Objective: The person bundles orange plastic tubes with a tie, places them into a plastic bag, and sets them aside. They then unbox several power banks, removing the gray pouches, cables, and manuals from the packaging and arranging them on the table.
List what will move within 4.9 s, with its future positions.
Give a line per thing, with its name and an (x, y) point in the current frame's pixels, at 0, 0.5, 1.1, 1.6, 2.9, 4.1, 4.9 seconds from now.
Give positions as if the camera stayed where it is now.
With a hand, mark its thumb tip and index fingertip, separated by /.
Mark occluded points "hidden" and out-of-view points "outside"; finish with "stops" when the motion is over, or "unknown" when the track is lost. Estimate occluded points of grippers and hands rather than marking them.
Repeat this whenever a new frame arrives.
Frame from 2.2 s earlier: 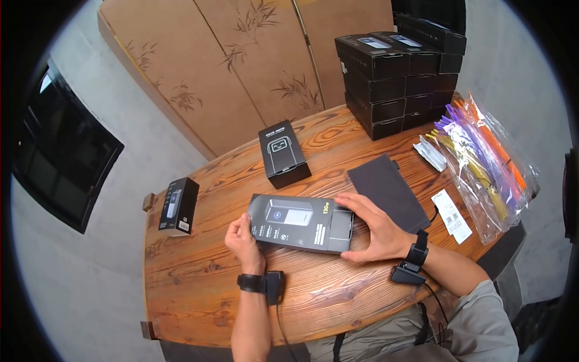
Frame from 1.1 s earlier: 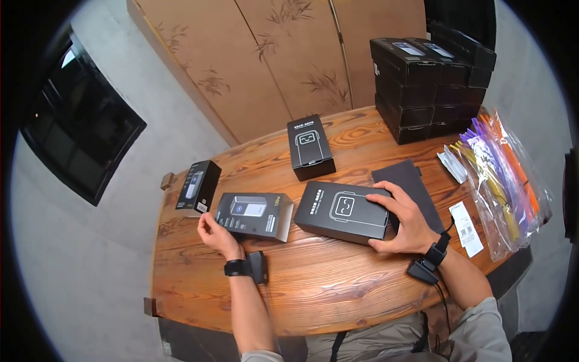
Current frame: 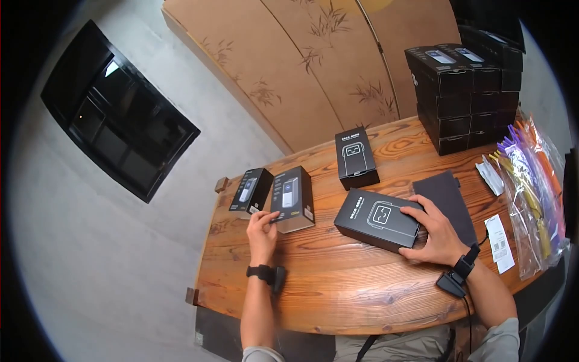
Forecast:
printed black packaging sleeve: (292, 198) (273, 191) stops
black power bank box: (377, 218) (376, 217) (377, 215) (378, 215) (371, 230) (362, 246) (364, 258)
left hand: (273, 223)/(277, 213) (252, 213)/(250, 207) (255, 214)/(255, 218) (257, 213)/(260, 218) (349, 239)/(338, 201) (327, 216)/(334, 229) (333, 220)/(339, 228)

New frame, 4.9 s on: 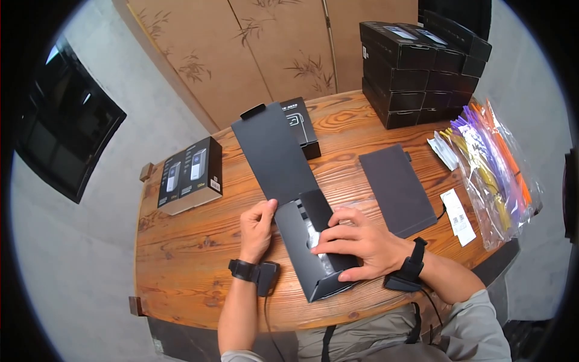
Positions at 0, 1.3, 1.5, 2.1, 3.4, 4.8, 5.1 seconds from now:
black power bank box: (316, 244) (306, 238) (306, 237) (306, 236) (311, 234) (305, 231) (306, 230)
cable in white plastic bag: (319, 248) (310, 234) (311, 233) (308, 229) (364, 184) (350, 213) (351, 209)
left hand: (272, 202)/(279, 211) (261, 198)/(271, 205) (262, 198)/(267, 211) (261, 197)/(266, 212) (259, 197)/(266, 210) (256, 197)/(265, 214) (254, 196)/(261, 216)
right hand: (338, 277)/(321, 247) (325, 269)/(333, 255) (331, 266)/(336, 256) (331, 263)/(337, 254) (404, 169)/(414, 174) (365, 233)/(349, 201) (370, 219)/(354, 196)

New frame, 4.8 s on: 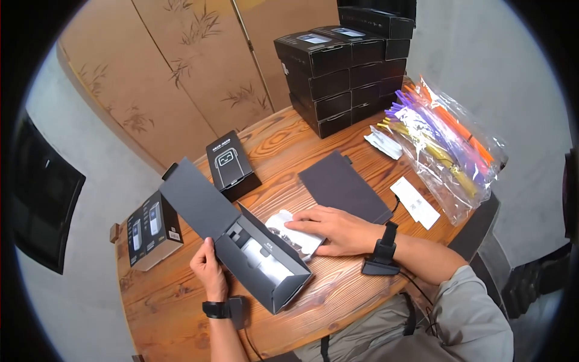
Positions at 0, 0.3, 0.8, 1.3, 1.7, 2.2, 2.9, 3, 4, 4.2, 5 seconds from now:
cable in white plastic bag: (295, 234) (295, 230) (296, 230) (316, 173) (358, 150) (357, 150) (361, 156) stops
white paper manuals: (267, 262) (267, 262) (267, 262) (267, 262) (267, 262) (267, 262) (267, 262) (256, 254) hidden hidden hidden
right hand: (317, 248)/(291, 223) (319, 234)/(295, 217) (313, 244)/(300, 228) (341, 177)/(336, 165) (372, 153)/(371, 147) (362, 154)/(359, 148) (259, 256)/(248, 254) (259, 253)/(250, 251) (263, 271)/(251, 262) (264, 270)/(254, 261) (261, 271)/(256, 262)

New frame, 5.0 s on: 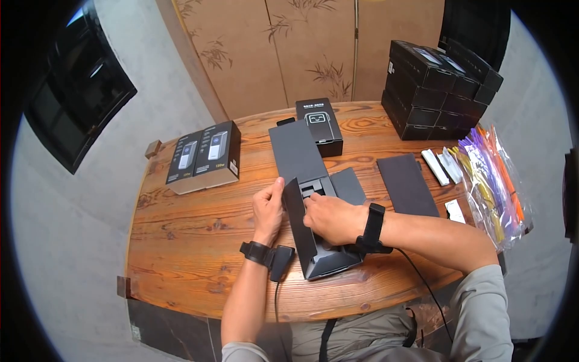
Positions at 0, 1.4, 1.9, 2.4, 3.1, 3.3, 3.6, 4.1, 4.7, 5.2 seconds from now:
white paper manuals: hidden (373, 173) (379, 209) (378, 207) (378, 196) stops
right hand: (322, 231)/(320, 221) (370, 180)/(367, 159) (377, 217)/(371, 179) (385, 202)/(380, 177) (363, 208)/(357, 197) (341, 227)/(340, 222) (335, 236)/(342, 230) (330, 240)/(322, 225) (330, 232)/(327, 222) (328, 228)/(326, 222)

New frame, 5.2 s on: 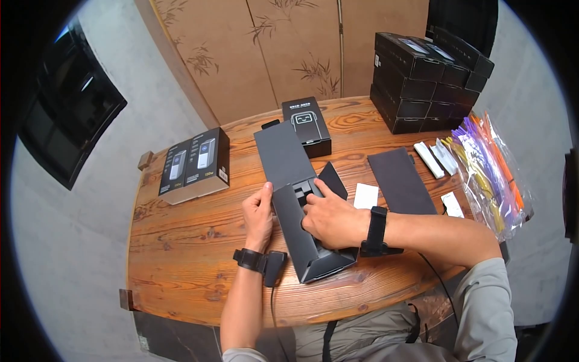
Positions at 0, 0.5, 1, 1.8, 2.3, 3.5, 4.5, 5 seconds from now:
white paper manuals: (365, 198) (365, 198) (365, 198) (367, 208) (364, 210) (373, 211) (378, 214) (380, 215)
small white paper card: hidden (305, 232) (389, 192) (366, 217) (363, 219) (370, 225) (376, 227) (377, 227)
right hand: (319, 231)/(318, 224) (310, 217)/(307, 214) (390, 185)/(388, 179) (384, 217)/(362, 206) (383, 221)/(359, 208) (384, 223)/(365, 219) (385, 223)/(377, 220) (387, 222)/(375, 222)

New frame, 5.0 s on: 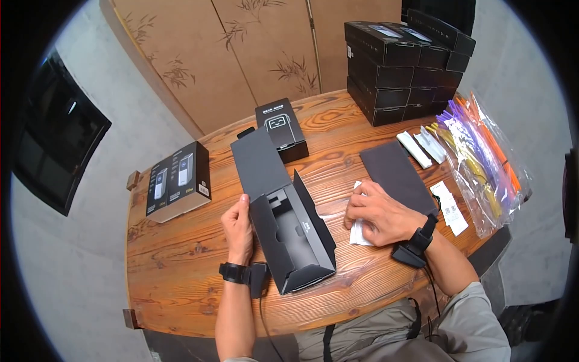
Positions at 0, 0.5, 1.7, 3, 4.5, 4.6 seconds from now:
white paper manuals: (359, 219) (352, 223) (350, 217) (360, 215) (340, 213) (343, 210)
small white paper card: (359, 230) (354, 230) (350, 219) (361, 217) (341, 214) (345, 210)
right hand: (370, 224)/(357, 224) (356, 229)/(349, 224) (355, 210)/(353, 203) (358, 203)/(353, 190) (359, 212)/(349, 204) (361, 210)/(348, 199)

